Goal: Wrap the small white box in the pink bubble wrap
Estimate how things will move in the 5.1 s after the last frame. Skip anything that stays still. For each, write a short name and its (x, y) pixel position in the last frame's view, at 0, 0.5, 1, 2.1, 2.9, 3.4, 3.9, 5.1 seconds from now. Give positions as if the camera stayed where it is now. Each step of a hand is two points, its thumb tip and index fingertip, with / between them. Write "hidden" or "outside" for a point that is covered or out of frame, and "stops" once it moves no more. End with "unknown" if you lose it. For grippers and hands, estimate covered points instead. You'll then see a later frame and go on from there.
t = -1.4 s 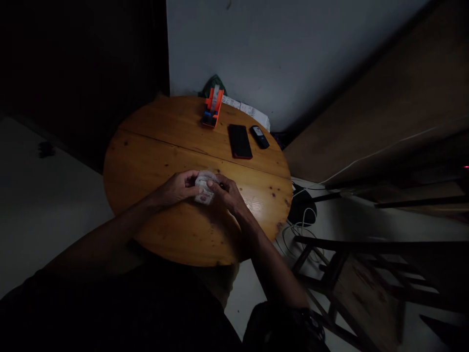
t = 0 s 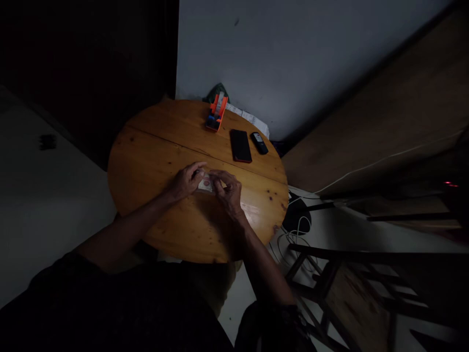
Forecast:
left hand: (202, 173)/(207, 163) (203, 171)/(206, 164) (204, 173)/(204, 160) (198, 167)/(200, 157) (203, 175)/(205, 166) (201, 174)/(207, 167) (202, 172)/(209, 169) (186, 163)/(186, 152)
right hand: (214, 177)/(205, 175) (204, 191)/(203, 178) (210, 190)/(214, 174) (223, 188)/(234, 170) (205, 157)/(213, 164) (209, 182)/(203, 182) (206, 186)/(203, 179) (236, 177)/(237, 170)

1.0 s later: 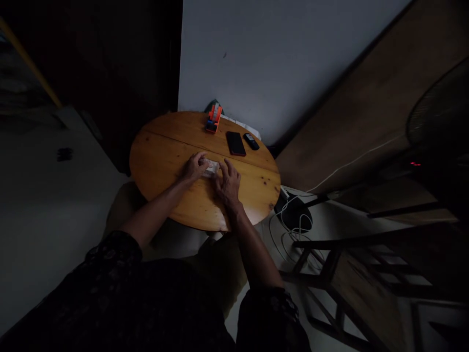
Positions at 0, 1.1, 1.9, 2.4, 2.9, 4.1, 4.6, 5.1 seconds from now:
left hand: (208, 163)/(207, 154) (202, 160)/(204, 152) (207, 165)/(208, 158) (206, 164)/(210, 159) (206, 163)/(211, 161) (193, 155)/(192, 148) (207, 164)/(207, 159) (206, 167)/(212, 163)
right hand: (214, 175)/(216, 163) (225, 172)/(233, 157) (209, 149)/(215, 154) (213, 167)/(208, 169) (210, 172)/(207, 168) (234, 164)/(235, 160) (214, 158)/(214, 158) (208, 175)/(209, 166)

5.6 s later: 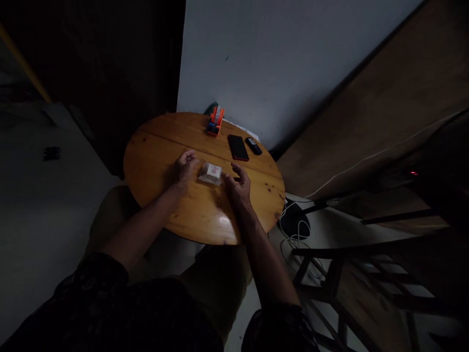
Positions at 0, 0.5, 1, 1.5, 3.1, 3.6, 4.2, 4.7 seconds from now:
small white box with red logo: (213, 174) (214, 173) (211, 176) (211, 176) (211, 176) (210, 173) (262, 179) (261, 180)
pink bubble wrap sheet: (211, 174) (214, 174) (213, 166) (220, 163) (202, 161) (203, 156) (200, 165) (204, 159)
left hand: (196, 161)/(196, 153) (207, 171)/(207, 156) (203, 153)/(199, 147) (208, 163)/(200, 148) (198, 179)/(204, 155) (206, 185)/(211, 158) (201, 196)/(212, 176) (205, 202)/(215, 183)
right hand: (227, 173)/(230, 166) (218, 160)/(218, 163) (228, 123)/(228, 129) (252, 122)/(252, 123) (221, 164)/(218, 167) (212, 180)/(210, 165) (257, 181)/(264, 168) (199, 166)/(200, 170)

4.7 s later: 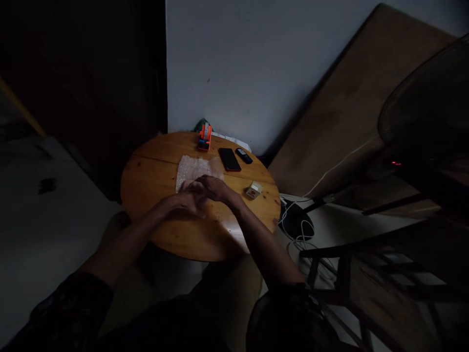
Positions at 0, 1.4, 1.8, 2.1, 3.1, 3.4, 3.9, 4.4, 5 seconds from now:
small white box with red logo: (254, 190) (254, 190) (254, 190) (254, 190) (254, 188) (254, 187) (203, 183) (203, 179) (202, 175)
pink bubble wrap sheet: (197, 176) (196, 185) (197, 185) (204, 186) (203, 191) stops
left hand: (203, 217)/(210, 197) (220, 218)/(222, 205) (207, 202)/(214, 194) (217, 208)/(214, 186) (221, 212)/(215, 189) (221, 212)/(215, 190) (220, 210)/(217, 192) (222, 212)/(215, 191) (219, 211)/(216, 185)
right hand: (193, 184)/(194, 187) (198, 181)/(194, 179) (212, 188)/(210, 181) (221, 179)/(219, 172) (238, 180)/(236, 174) (248, 192)/(252, 181) (199, 181)/(200, 181) unknown

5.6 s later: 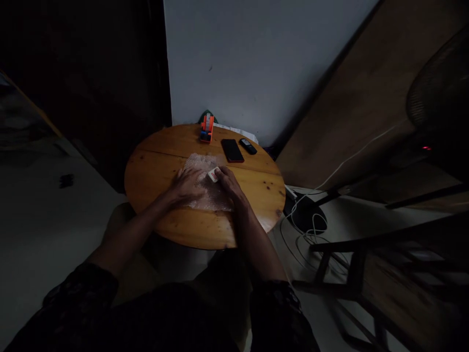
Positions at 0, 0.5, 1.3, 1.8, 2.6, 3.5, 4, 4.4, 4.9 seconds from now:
small white box with red logo: (214, 175) (213, 175) (209, 180) (207, 181) (207, 180) (207, 181) (209, 177) stops
pink bubble wrap sheet: (204, 182) (204, 182) (204, 182) (204, 182) (204, 182) (206, 183) (209, 172) (209, 167) (210, 167)
left hand: (205, 191)/(206, 172) (206, 198)/(205, 173) (203, 198)/(201, 172) (204, 198)/(200, 171) (203, 198)/(201, 172) (191, 215)/(198, 202) (199, 181)/(199, 184) (199, 175)/(198, 178) (204, 174)/(204, 175)
right hand: (215, 169)/(213, 174) (210, 182)/(214, 165) (212, 186)/(211, 176) (210, 188)/(212, 178) (208, 186)/(212, 178) (212, 181)/(210, 171) (217, 175)/(214, 167) (216, 176)/(217, 175) (221, 177)/(221, 176)

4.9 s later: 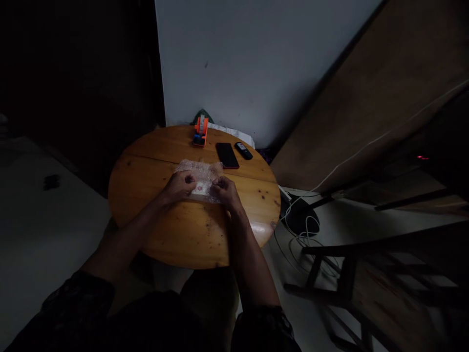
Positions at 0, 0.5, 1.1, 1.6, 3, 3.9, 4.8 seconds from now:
left hand: (195, 184)/(194, 185) (194, 185)/(193, 187) (170, 188)/(164, 184) (179, 188)/(176, 191) (199, 193)/(203, 191) (200, 188)/(198, 173) (199, 193)/(203, 172)
right hand: (213, 187)/(213, 185) (207, 187)/(201, 184) (192, 194)/(187, 189) (191, 194)/(188, 189) (213, 188)/(219, 174) (200, 194)/(199, 176) (208, 184)/(201, 173)

